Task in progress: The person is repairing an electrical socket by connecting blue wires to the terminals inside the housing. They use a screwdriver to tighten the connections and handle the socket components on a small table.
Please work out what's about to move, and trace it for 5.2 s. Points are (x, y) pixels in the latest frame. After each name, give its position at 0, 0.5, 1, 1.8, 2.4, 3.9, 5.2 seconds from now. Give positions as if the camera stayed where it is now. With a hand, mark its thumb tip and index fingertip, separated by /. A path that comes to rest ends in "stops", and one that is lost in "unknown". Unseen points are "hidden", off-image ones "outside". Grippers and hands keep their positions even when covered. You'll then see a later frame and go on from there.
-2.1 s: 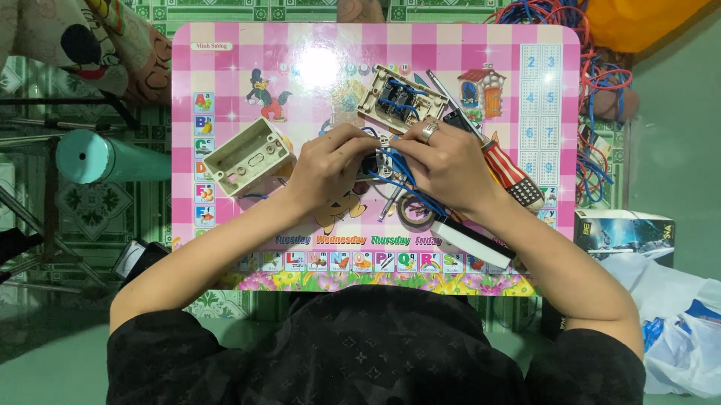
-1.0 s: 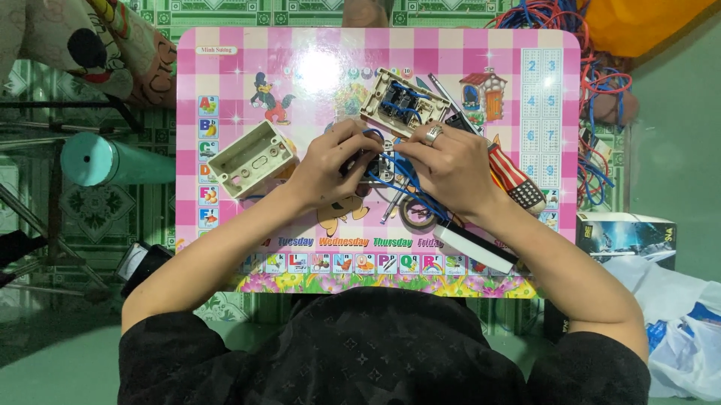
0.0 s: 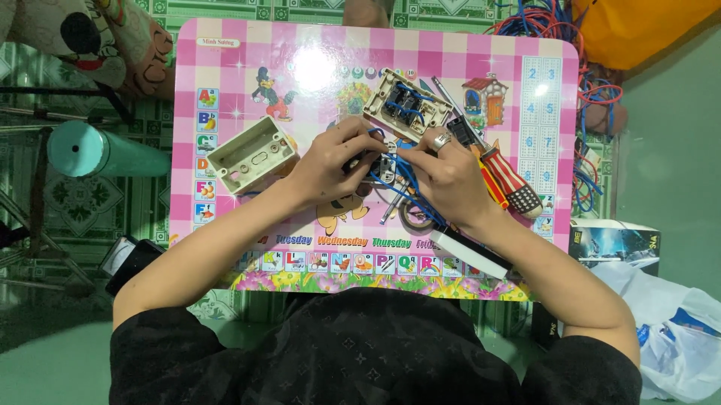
white three-outlet socket: (473, 253) (473, 253) (471, 254) (471, 260) (461, 261) (460, 246) (454, 251)
blue socket lead wires: (410, 188) (410, 188) (410, 190) (410, 188) (393, 180) (387, 186) (391, 172)
left hand: (371, 150)/(381, 151) (373, 152)/(382, 151) (372, 153)/(382, 150) (374, 157)/(381, 130) (370, 159)/(376, 131) (364, 155)/(375, 140) (362, 161)/(362, 152)
right hand: (417, 148)/(398, 152) (410, 142)/(399, 151) (407, 151)/(398, 148) (393, 147)/(392, 141) (375, 151)/(379, 151) (381, 154)/(375, 152) (402, 155)/(379, 140)

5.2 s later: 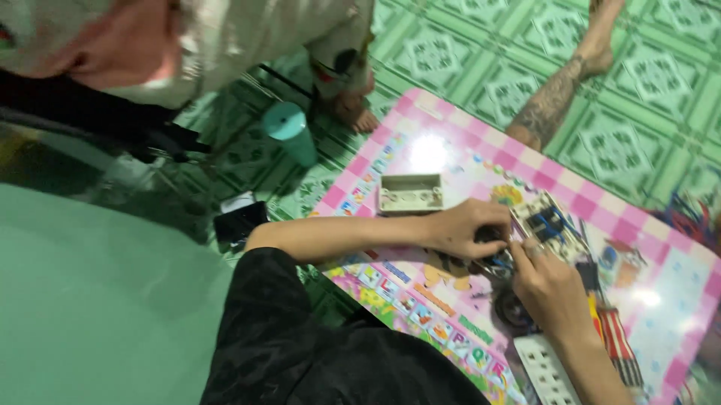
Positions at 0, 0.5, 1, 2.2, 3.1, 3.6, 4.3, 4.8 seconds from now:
white three-outlet socket: (545, 372) (533, 357) (535, 356) (550, 378) (545, 381) (539, 364) (536, 361) (535, 358)
blue socket lead wires: (510, 270) (520, 290) (519, 289) (514, 293) (518, 294) (520, 290) (521, 286) (521, 284)
right hand: (526, 262)/(514, 239) (522, 267)/(523, 252) (518, 267)/(521, 255) (525, 273)/(524, 261) (525, 265)/(525, 258) (525, 264)/(525, 252) (527, 261)/(526, 246) (526, 259)/(527, 245)

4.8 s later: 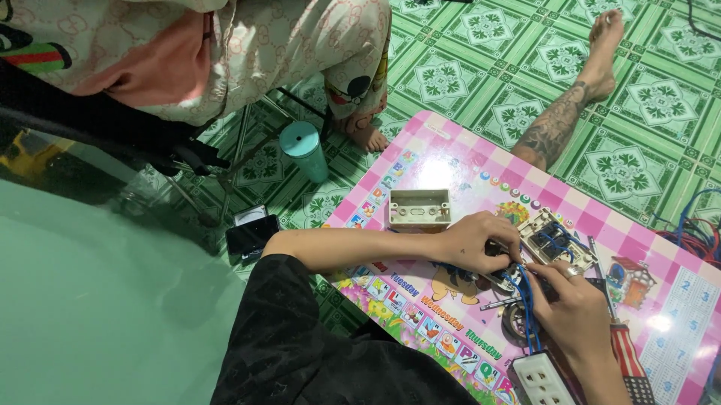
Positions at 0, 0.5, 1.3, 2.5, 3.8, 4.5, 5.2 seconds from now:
white three-outlet socket: (543, 381) (542, 383) (545, 383) (549, 392) (544, 399) stops
right hand: (532, 278)/(533, 265) (539, 285)/(533, 262) (546, 286)/(529, 262) (546, 280)/(529, 269) (544, 299)/(532, 272) (540, 296)/(533, 274) (539, 290)/(531, 271)

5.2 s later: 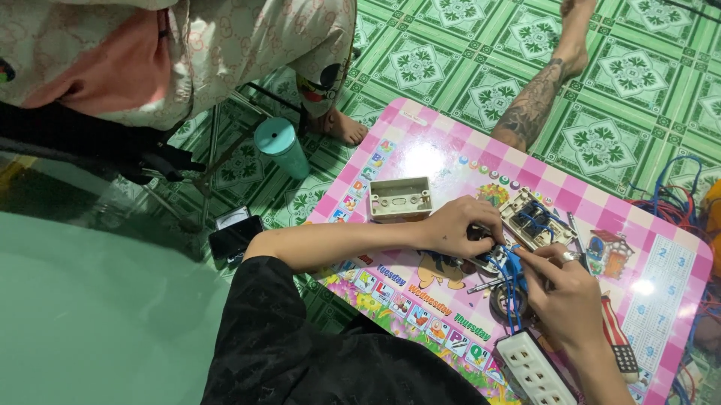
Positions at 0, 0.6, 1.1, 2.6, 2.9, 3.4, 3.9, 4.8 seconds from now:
left hand: (487, 241)/(495, 245) (490, 242)/(495, 242) (503, 238)/(499, 239) (485, 233)/(497, 243) (490, 238)/(499, 247) (492, 241)/(496, 247) stops
right hand: (527, 270)/(518, 252) (526, 270)/(523, 254) (522, 261)/(521, 257) (517, 266)/(510, 265) stops

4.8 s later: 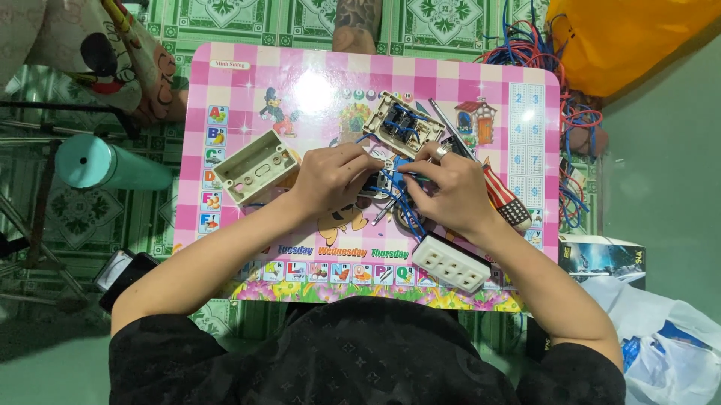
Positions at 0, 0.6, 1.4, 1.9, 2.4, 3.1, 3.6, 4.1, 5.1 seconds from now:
open socket plate with wired terminals: (375, 182) (378, 179) (380, 175) (384, 175) (384, 173) (386, 170) (387, 168) (383, 166) (381, 167)
blue socket lead wires: (406, 206) (405, 202) (409, 198) (411, 197) (412, 195) stops
left hand: (373, 161)/(378, 165) (371, 159)/(379, 162) (378, 158)/(382, 160) (379, 155)/(384, 157) (382, 154)/(385, 156) stops
right hand: (407, 176)/(402, 174) (407, 172)/(400, 169) (408, 165)/(406, 164) (411, 163)/(407, 162) (412, 158)/(412, 160) (410, 149)/(409, 153) (411, 150)/(412, 153) (408, 153)/(410, 154) (405, 153)/(405, 152)

